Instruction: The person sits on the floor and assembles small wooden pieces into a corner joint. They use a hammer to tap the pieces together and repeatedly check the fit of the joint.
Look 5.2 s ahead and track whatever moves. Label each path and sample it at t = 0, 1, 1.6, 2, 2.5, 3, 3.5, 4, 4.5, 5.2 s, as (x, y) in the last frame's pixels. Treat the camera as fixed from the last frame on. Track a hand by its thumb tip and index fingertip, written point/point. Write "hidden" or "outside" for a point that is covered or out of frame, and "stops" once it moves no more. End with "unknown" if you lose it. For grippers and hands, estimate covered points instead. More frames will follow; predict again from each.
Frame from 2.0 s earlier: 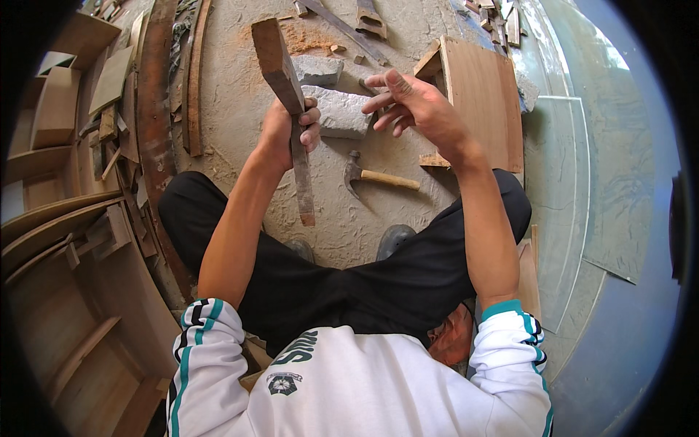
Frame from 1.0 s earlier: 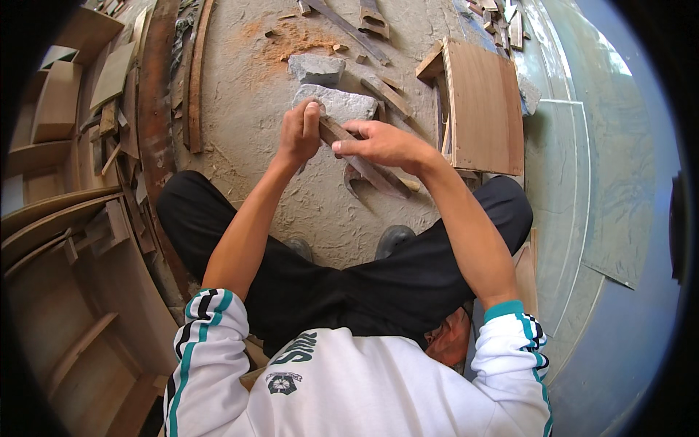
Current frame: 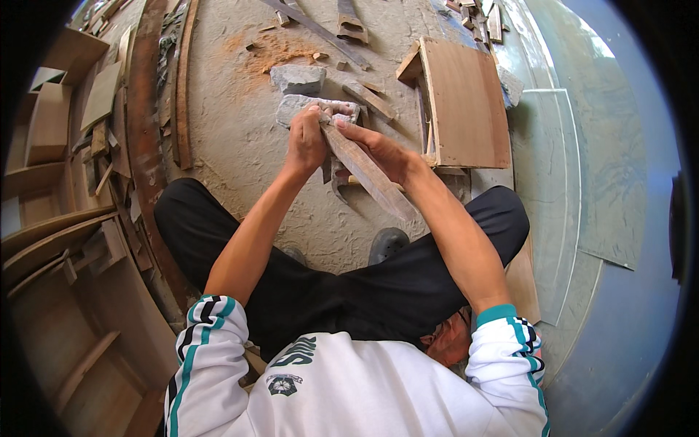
V-shaped wooden corner joint: (355, 160) (357, 168) (357, 146) (345, 175) (317, 178) (293, 193) (299, 205) (299, 209) (308, 199) (303, 157)
left hand: (315, 109)/(337, 115) (330, 121)/(349, 130) (323, 108)/(343, 121) (325, 133)/(334, 143) (299, 141)/(318, 141) (291, 168)/(303, 174) (295, 179)/(300, 184) (299, 181)/(300, 184) (307, 181)/(309, 192) (313, 140)/(313, 153)
right hand: (337, 126)/(325, 135) (336, 135)/(324, 145) (354, 119)/(334, 132) (331, 142)/(323, 146) (311, 146)/(303, 150) (300, 200)/(305, 197) (303, 209)/(307, 210) (306, 211)/(314, 213) (318, 210)/(329, 197) (313, 151)/(319, 137)

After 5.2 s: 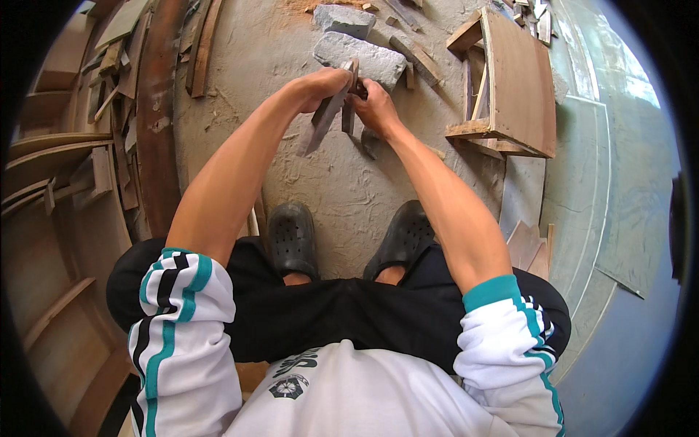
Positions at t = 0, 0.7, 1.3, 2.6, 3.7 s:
V-shaped wooden corner joint: (336, 101) (355, 95) (354, 92) (365, 124) (385, 107)
claw hammer with wooden handle: (371, 140) (371, 140) (371, 140) (371, 140) (417, 141)
left hand: (354, 81)/(351, 96) (363, 77)/(343, 81) (358, 78)/(340, 84) (371, 88)/(368, 102) (380, 77)/(387, 92)
right hand: (349, 97)/(357, 85) (357, 92)/(369, 87) (347, 104)/(365, 94) (367, 114)/(370, 109) (405, 156)/(405, 144)

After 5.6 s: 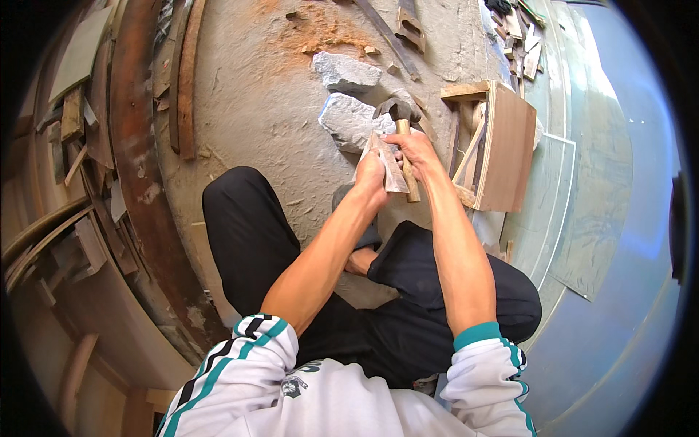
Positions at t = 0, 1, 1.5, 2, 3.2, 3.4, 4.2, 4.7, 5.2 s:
claw hammer with wooden handle: (405, 142) (403, 140) (403, 140) (402, 140) (430, 127) (417, 132) (445, 98) (443, 110) (421, 132)
right hand: (383, 137)/(390, 137) (383, 136)/(392, 138) (383, 136)/(390, 141) (384, 135)/(390, 138) (417, 116)/(420, 127) (402, 126)/(410, 133) (424, 84)/(432, 97) (426, 97)/(430, 109) (409, 130)/(415, 141)

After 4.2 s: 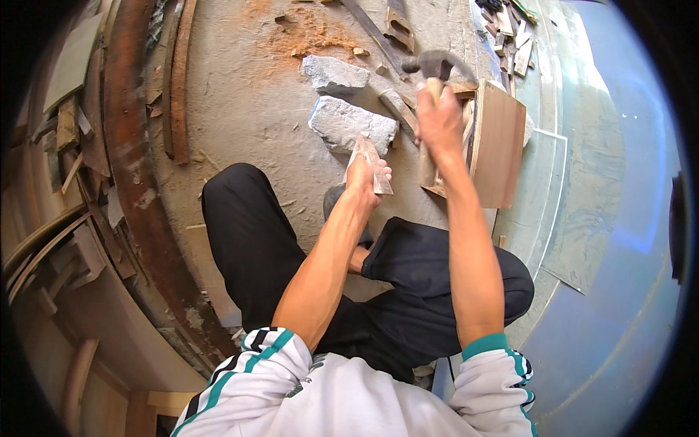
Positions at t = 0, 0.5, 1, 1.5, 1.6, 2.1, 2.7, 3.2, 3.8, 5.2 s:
V-shaped wooden corner joint: (374, 162) (373, 163) (374, 161) (371, 163) (369, 163) (369, 169) (367, 171) (367, 173) stops
claw hammer with wooden handle: (434, 104) (432, 115) (412, 137) (432, 115) (424, 123) (397, 148) (424, 123) (436, 119) (402, 143) (400, 142)
left hand: (362, 149)/(375, 154) (361, 148)/(381, 156) (363, 151)/(379, 154) (361, 151)/(377, 158) (359, 151)/(375, 157) (360, 158)/(374, 164) (353, 157)/(371, 164) (355, 158)/(371, 167) (356, 161)/(373, 171) (358, 165)/(372, 173)
right hand: (413, 90)/(421, 101) (414, 102)/(419, 113) (399, 134)/(405, 144) (416, 104)/(422, 119) (411, 115)/(416, 125) (388, 146)/(397, 149) (412, 117)/(419, 124) (414, 108)/(422, 118) (394, 139)/(402, 139) (390, 142)/(401, 145)

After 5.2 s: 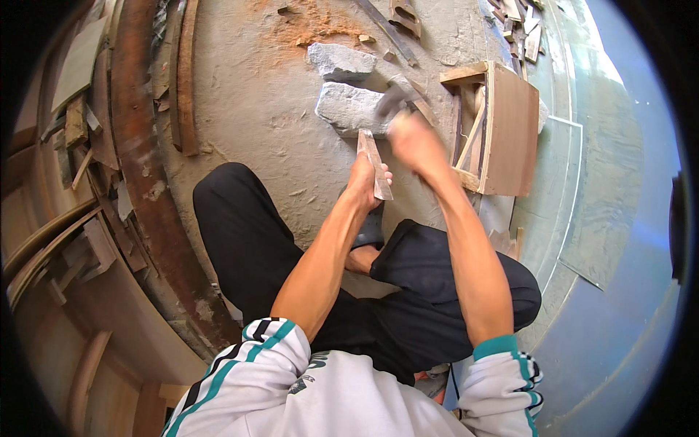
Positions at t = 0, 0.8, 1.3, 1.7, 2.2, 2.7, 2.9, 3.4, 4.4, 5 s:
V-shaped wooden corner joint: (374, 162) (371, 160) (388, 163) (382, 147) (380, 153) (383, 159) (383, 157) (381, 150) stops
claw hammer with wooden handle: (404, 123) (397, 157) (418, 162) (408, 136) (402, 143) (396, 135) (394, 132) (418, 129) (442, 90) (412, 141)
left hand: (363, 150)/(378, 158) (355, 139)/(364, 139) (379, 161)/(370, 146) (373, 150)/(364, 137) (354, 130)/(357, 126) (367, 133)/(375, 143) (365, 132)/(375, 142) (387, 138)/(400, 151) (380, 141)/(384, 152) (393, 149)/(390, 154)
right hand: (393, 124)/(406, 127) (370, 157)/(383, 160) (392, 163)/(404, 159) (384, 141)/(395, 144) (377, 136)/(382, 136) (376, 134)/(381, 130) (374, 133)/(378, 129) (401, 121)/(409, 130) (422, 94)/(428, 92) (411, 148)/(410, 133)

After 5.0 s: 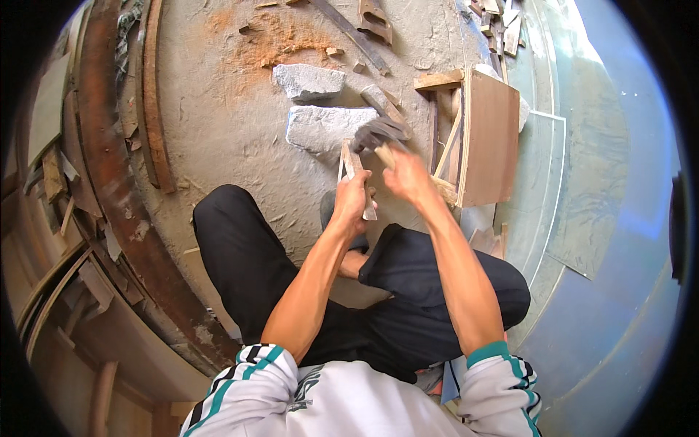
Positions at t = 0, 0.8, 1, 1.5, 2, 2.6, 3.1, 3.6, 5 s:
V-shaped wooden corner joint: (353, 172) (352, 173) (350, 173) (351, 172) (352, 172) (352, 175) (355, 172) (361, 159) (371, 212)
claw hammer with wooden handle: (389, 160) (383, 138) (426, 110) (379, 140) (414, 94) (383, 144) (404, 160) (409, 190) (427, 262)
left hand: (370, 171)/(367, 175) (369, 182)/(366, 173) (365, 179)/(362, 171) (365, 180)/(364, 175) (366, 179)/(364, 177) (370, 178)/(367, 174) (372, 174)/(372, 176) (393, 198)/(365, 175) (379, 238)/(354, 199)
right hand: (389, 168)/(387, 151) (386, 143)/(386, 138) (399, 128)/(405, 119) (388, 156)/(381, 147) (402, 107)/(407, 106) (390, 152)/(389, 146) (390, 171)/(402, 169) (395, 199)/(406, 192) (378, 243)/(365, 205)

